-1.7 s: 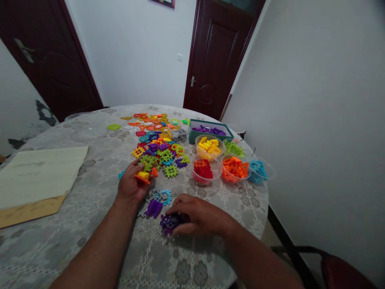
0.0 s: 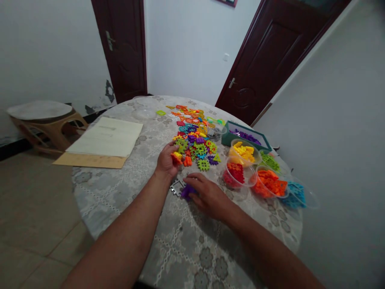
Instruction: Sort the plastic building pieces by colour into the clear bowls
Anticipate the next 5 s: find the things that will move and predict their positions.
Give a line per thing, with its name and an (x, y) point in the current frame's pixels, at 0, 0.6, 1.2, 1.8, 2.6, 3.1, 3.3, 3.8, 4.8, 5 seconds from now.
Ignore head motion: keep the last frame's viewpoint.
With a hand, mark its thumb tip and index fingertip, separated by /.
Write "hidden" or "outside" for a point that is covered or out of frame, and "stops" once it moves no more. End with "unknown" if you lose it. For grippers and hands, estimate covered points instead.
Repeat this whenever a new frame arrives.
purple ribbed tube piece: (187, 191) (226, 158) hidden hidden hidden hidden hidden hidden hidden hidden
grey square frame piece: (177, 188) (177, 188) (177, 188) (176, 186) (194, 186) (223, 148) (225, 128) hidden hidden hidden
right hand: (192, 193)/(183, 182) (232, 160)/(226, 157) (196, 179)/(190, 167) (182, 188)/(177, 179) (196, 191)/(191, 187) (225, 153)/(220, 152) (223, 132)/(223, 131) (218, 124)/(219, 123) (205, 191)/(198, 184) (202, 190)/(198, 183)

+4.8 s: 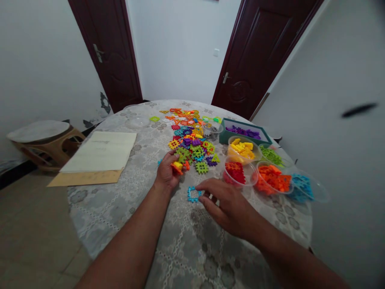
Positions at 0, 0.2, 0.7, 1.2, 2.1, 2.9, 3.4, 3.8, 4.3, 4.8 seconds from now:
blue square frame piece: (194, 194) (195, 195) (196, 203) (297, 177) hidden hidden hidden hidden hidden hidden
green lattice gear piece: (202, 167) (202, 167) (202, 167) (202, 167) (202, 167) (202, 167) (202, 167) (205, 178) (212, 173) (285, 147)
yellow tube piece: (178, 165) (175, 164) (178, 163) (181, 165) (187, 170) (188, 172) (192, 178) (196, 184) (192, 178) (195, 179)
flat orange toothed piece: (177, 169) (174, 169) (176, 168) (179, 169) (184, 175) (186, 177) (190, 183) (193, 189) (189, 182) (190, 183)
left hand: (181, 157)/(177, 151) (179, 156)/(175, 150) (182, 157)/(178, 149) (186, 159)/(182, 150) (193, 161)/(190, 154) (194, 163)/(192, 157) (202, 169)/(203, 163) (207, 175)/(208, 169) (202, 172)/(202, 161) (201, 173)/(203, 161)
right hand: (202, 198)/(195, 192) (201, 196)/(197, 188) (199, 201)/(195, 198) (298, 176)/(292, 171) (277, 184)/(270, 179) (205, 192)/(199, 191) (209, 187)/(209, 169) (209, 182)/(209, 172) (221, 179)/(220, 167) (290, 151)/(289, 141)

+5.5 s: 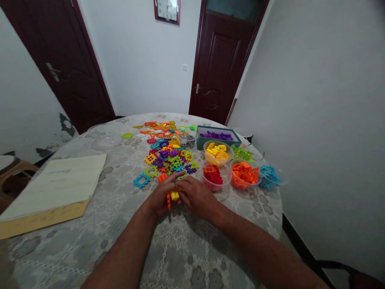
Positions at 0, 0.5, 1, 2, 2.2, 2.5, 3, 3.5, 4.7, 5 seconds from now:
yellow tube piece: (193, 172) (205, 165) (207, 152) hidden hidden hidden hidden hidden hidden hidden
yellow tube piece: (175, 196) (174, 194) (173, 192) (184, 179) (184, 180) (192, 171) hidden hidden hidden hidden
flat orange toothed piece: (169, 201) (168, 201) (169, 198) (169, 197) (173, 199) (170, 197) (164, 193) (164, 194) (181, 193) (180, 193)
grey toothed square piece: hidden hidden hidden hidden hidden (178, 191) (176, 185) (174, 186) (196, 132) hidden
grey gear piece: hidden hidden hidden hidden hidden hidden (169, 190) hidden (179, 187) (180, 186)
left hand: (181, 189)/(185, 173) (178, 188)/(185, 174) (177, 185)/(182, 174) (179, 178)/(181, 176) (183, 183)/(183, 180) (180, 178)/(182, 175) (171, 181)/(178, 172) (171, 183)/(181, 170) (179, 180)/(181, 175) (180, 178)/(180, 178)
right hand: (181, 194)/(174, 189) (204, 168)/(201, 163) (210, 156)/(206, 153) (188, 184)/(184, 179) (188, 185)/(184, 180) (196, 174)/(193, 170) (220, 149)/(217, 144) (182, 193)/(177, 192) (196, 131)/(193, 127) (189, 154)/(184, 155)

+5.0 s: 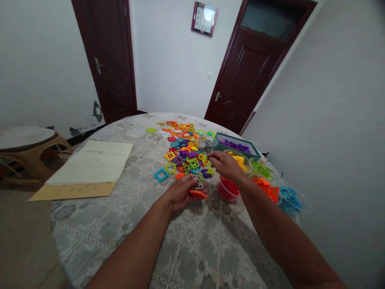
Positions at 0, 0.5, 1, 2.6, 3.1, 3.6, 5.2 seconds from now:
flat orange toothed piece: (198, 193) (198, 198) (195, 191) (269, 191) hidden hidden hidden
grey gear piece: (199, 187) (203, 191) (217, 138) hidden hidden hidden hidden
bunch of mixed-colour gear pieces: hidden hidden (191, 164) (191, 164) (191, 164) (184, 165) (182, 167)
left hand: (200, 179)/(199, 179) (205, 184)/(201, 186) (194, 175)/(197, 180) (181, 163)/(184, 165) (168, 162)/(158, 157) (184, 177)/(175, 160) (182, 169)/(180, 159)
right hand: (211, 158)/(205, 158) (204, 181)/(200, 175) (212, 143)/(212, 140) (271, 188)/(263, 180) (208, 199)/(205, 184) (197, 156)/(205, 154) (187, 165)/(183, 162)

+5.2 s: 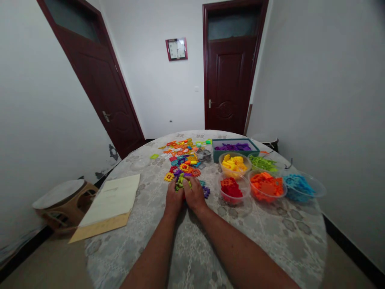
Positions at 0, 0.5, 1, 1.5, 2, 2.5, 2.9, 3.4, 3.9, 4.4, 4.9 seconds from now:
orange ribbed tube piece: hidden hidden (188, 202) (184, 218) stops
bunch of mixed-colour gear pieces: (182, 183) (186, 184) (185, 187) (185, 190) (178, 183) (174, 184) (175, 183) (178, 184) (186, 186) (193, 189) (194, 191)
red square frame piece: hidden hidden hidden hidden (188, 178) (186, 179) (186, 177) (209, 173) hidden hidden hidden
orange toothed square piece: hidden hidden hidden hidden hidden (179, 187) (179, 186) (183, 186) (192, 188) (198, 195) hidden
right hand: (186, 180)/(184, 178) (186, 180)/(184, 173) (193, 176)/(186, 182) (197, 174)/(192, 180) (201, 171)/(195, 176) (191, 176)/(187, 176) (191, 173)/(190, 172) (214, 169)/(210, 168) (227, 180)/(220, 174) (205, 196)/(197, 194) (233, 178)/(230, 177)

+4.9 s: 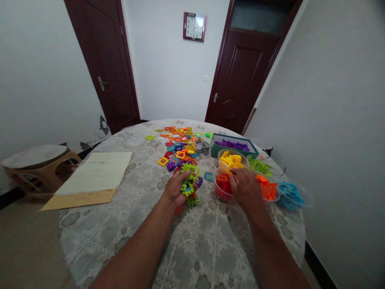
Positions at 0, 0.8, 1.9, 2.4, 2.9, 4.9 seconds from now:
bunch of mixed-colour gear pieces: (189, 180) (193, 184) (197, 187) (198, 191) (196, 188) hidden
purple toothed square piece: hidden hidden (204, 171) (210, 176) (236, 140) hidden
left hand: (192, 172)/(188, 171) (196, 174)/(196, 172) (202, 180)/(199, 177) (207, 185)/(206, 182) (200, 178)/(197, 176) unknown
right hand: (231, 175)/(228, 173) (211, 179)/(208, 173) (230, 175)/(225, 170) (214, 181)/(214, 179) (240, 146)/(240, 143) (195, 204)/(189, 194)

